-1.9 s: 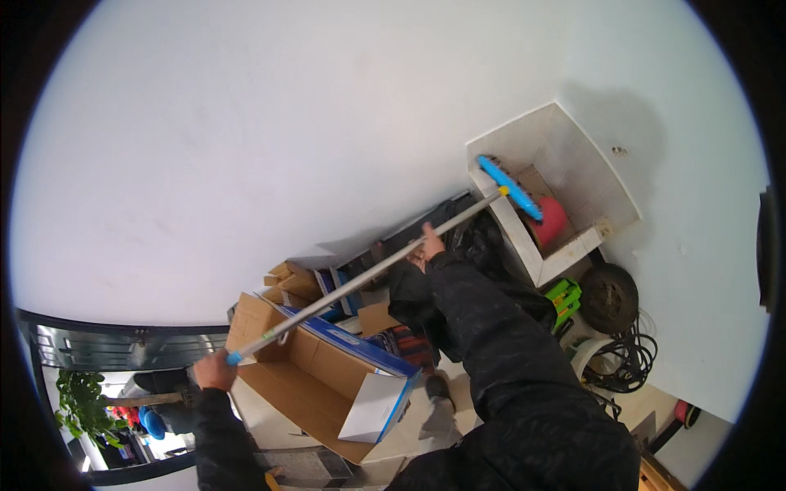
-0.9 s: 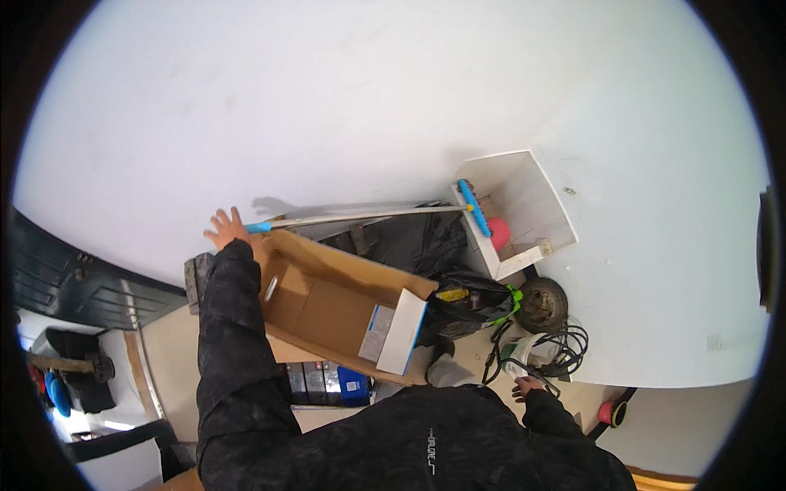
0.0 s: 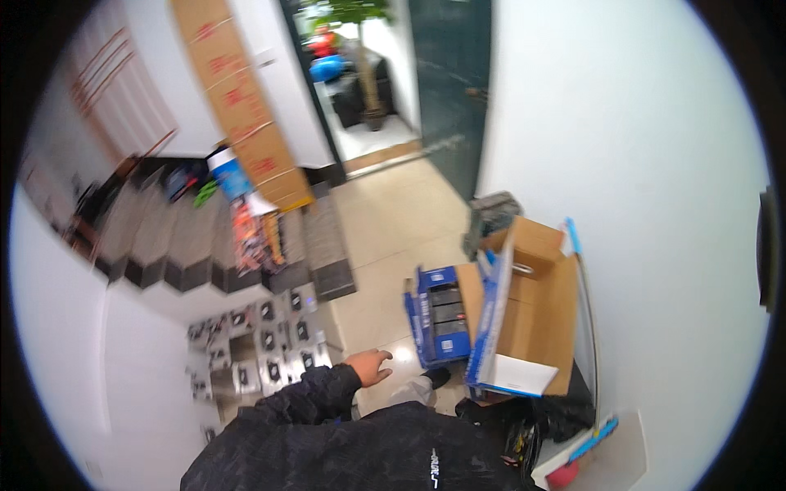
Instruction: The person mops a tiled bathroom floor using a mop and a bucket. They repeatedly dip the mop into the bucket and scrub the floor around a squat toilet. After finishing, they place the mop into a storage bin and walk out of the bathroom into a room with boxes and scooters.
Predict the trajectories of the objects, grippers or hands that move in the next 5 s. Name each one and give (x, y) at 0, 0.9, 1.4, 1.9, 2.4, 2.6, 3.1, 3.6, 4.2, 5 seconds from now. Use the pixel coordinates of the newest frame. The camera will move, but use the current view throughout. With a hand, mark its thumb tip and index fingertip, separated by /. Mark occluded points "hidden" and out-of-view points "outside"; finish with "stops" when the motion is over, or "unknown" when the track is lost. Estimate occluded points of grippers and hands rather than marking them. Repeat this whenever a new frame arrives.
left hand: (389, 373)/(388, 358) outside outside outside (185, 487)/(188, 488) (166, 458)/(171, 461) (168, 450)/(171, 451) outside outside outside
right hand: (500, 443)/(499, 445) (302, 437)/(305, 431) (117, 485)/(119, 484) unknown

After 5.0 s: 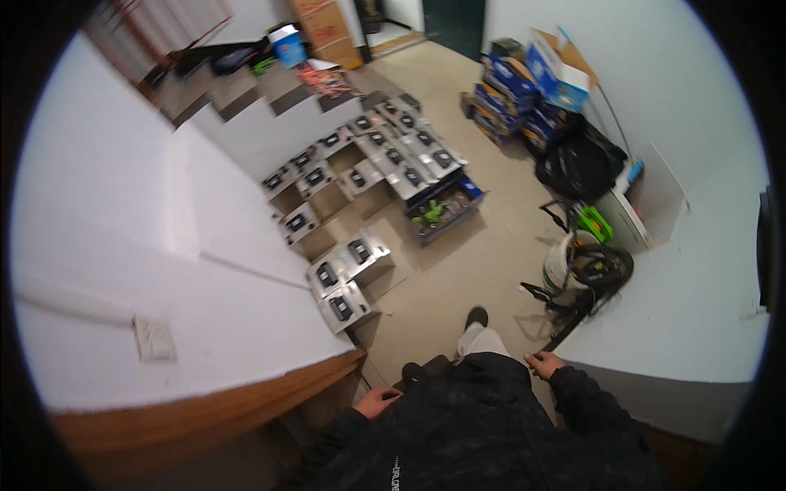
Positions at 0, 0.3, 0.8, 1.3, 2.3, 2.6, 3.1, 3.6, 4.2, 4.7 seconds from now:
left hand: (400, 398)/(400, 394) (446, 330)/(448, 330) (512, 216)/(509, 219) (497, 101)/(495, 108) (398, 36)/(399, 40) (404, 9)/(405, 10) outside outside outside outside
right hand: (522, 355)/(527, 359) (541, 320)/(539, 325) (577, 237)/(570, 247) (565, 126)/(561, 134) (457, 25)/(453, 28) (455, 5)/(457, 11) outside outside outside outside/(330, 0)

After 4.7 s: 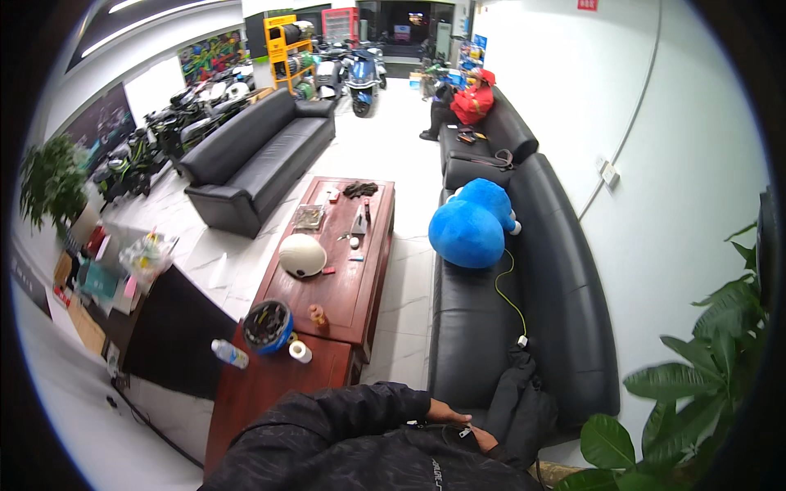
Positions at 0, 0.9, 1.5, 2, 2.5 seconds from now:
left hand: (472, 416)/(456, 429) (373, 222)/(374, 231) (398, 158)/(399, 165) (373, 178)/(370, 181) (377, 117)/(376, 120)
right hand: (470, 428)/(461, 426) (457, 239)/(458, 248) (466, 208)/(471, 216) (464, 157)/(465, 163) (448, 82)/(449, 84)

